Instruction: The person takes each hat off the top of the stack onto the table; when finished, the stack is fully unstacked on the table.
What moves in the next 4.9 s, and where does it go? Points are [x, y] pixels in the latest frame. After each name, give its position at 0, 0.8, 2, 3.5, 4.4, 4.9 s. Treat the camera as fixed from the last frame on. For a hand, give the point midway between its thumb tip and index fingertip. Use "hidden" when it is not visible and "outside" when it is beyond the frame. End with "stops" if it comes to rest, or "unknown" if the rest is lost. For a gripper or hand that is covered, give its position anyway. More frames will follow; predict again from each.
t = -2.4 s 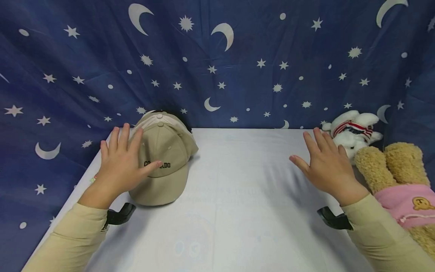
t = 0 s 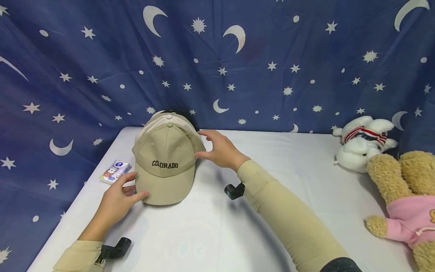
khaki COLORADO cap: [166, 162] [165, 163] [183, 156] [280, 147] [305, 145] [309, 146]
left hand: [143, 182] [145, 186] [156, 180] [254, 166] [285, 165] [291, 166]
right hand: [196, 143] [186, 146] [213, 137] [304, 129] [325, 127] [328, 128]

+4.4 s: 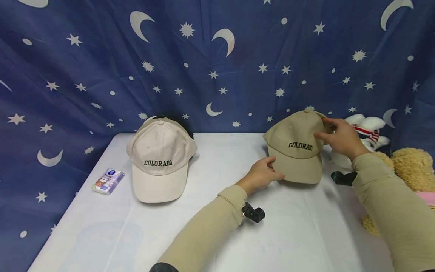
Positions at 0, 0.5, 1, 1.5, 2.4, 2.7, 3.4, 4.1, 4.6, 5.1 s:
left hand: [279, 167] [285, 167] [288, 166] [291, 166] [275, 159] [254, 162] [202, 171] [149, 176] [133, 175] [137, 179]
right hand: [317, 127] [321, 127] [323, 127] [325, 127] [306, 126] [294, 134] [250, 152] [214, 151] [198, 149] [189, 149]

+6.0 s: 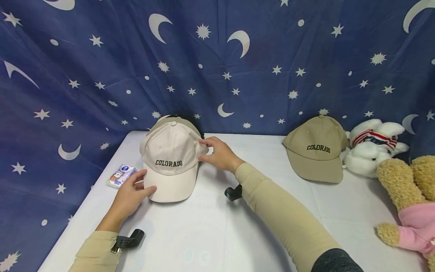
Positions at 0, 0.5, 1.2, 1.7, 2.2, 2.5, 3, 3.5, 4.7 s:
cream COLORADO cap: [171, 161] [171, 164] [188, 169] [208, 172] [227, 175] [238, 174] [257, 168] [267, 160] [267, 143]
left hand: [150, 178] [149, 181] [163, 186] [182, 190] [201, 193] [212, 191] [232, 183] [244, 175] [249, 159]
right hand: [199, 149] [200, 151] [219, 155] [240, 159] [258, 163] [269, 162] [285, 157] [293, 151] [290, 133]

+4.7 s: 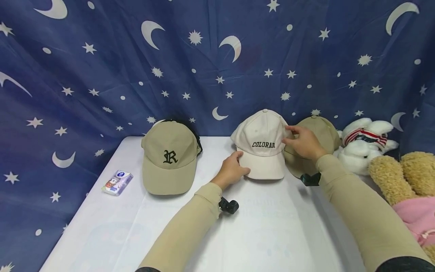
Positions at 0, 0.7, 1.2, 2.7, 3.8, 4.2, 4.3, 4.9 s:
left hand: [245, 160] [245, 158] [244, 158] [223, 167] [173, 174] [156, 175] [153, 175] [148, 179]
right hand: [284, 134] [283, 131] [281, 129] [265, 150] [222, 156] [208, 152] [205, 151] [192, 147]

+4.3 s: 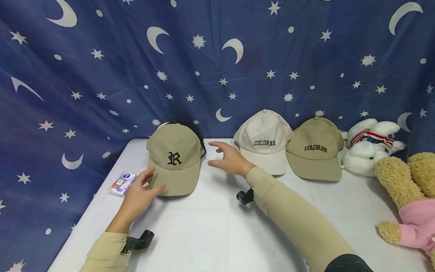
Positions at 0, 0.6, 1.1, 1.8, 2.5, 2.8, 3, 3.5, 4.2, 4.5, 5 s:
khaki cap with gothic R: [174, 158] [174, 158] [174, 159] [173, 162] [176, 163] [183, 163] [188, 163] [205, 168] [245, 177] [262, 181] [289, 186]
left hand: [158, 176] [153, 180] [154, 181] [154, 183] [155, 183] [161, 185] [166, 186] [183, 192] [221, 201] [238, 205] [264, 210]
right hand: [208, 153] [195, 148] [192, 149] [191, 151] [196, 151] [203, 151] [208, 151] [224, 155] [264, 162] [281, 165] [310, 170]

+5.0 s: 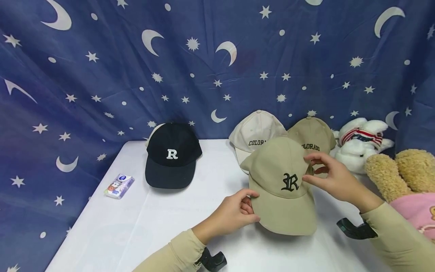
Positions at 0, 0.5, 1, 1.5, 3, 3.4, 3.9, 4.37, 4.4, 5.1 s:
khaki cap with gothic R: [282, 184] [306, 188] [330, 197] [339, 204] [333, 206] [333, 203] [333, 200] stops
left hand: [258, 208] [281, 209] [304, 217] [316, 225] [313, 227] [311, 222] [313, 220] [312, 218] [311, 218] [279, 196]
right hand: [302, 168] [328, 170] [354, 178] [363, 185] [355, 188] [355, 185] [354, 182] [355, 179] [355, 179] [339, 168]

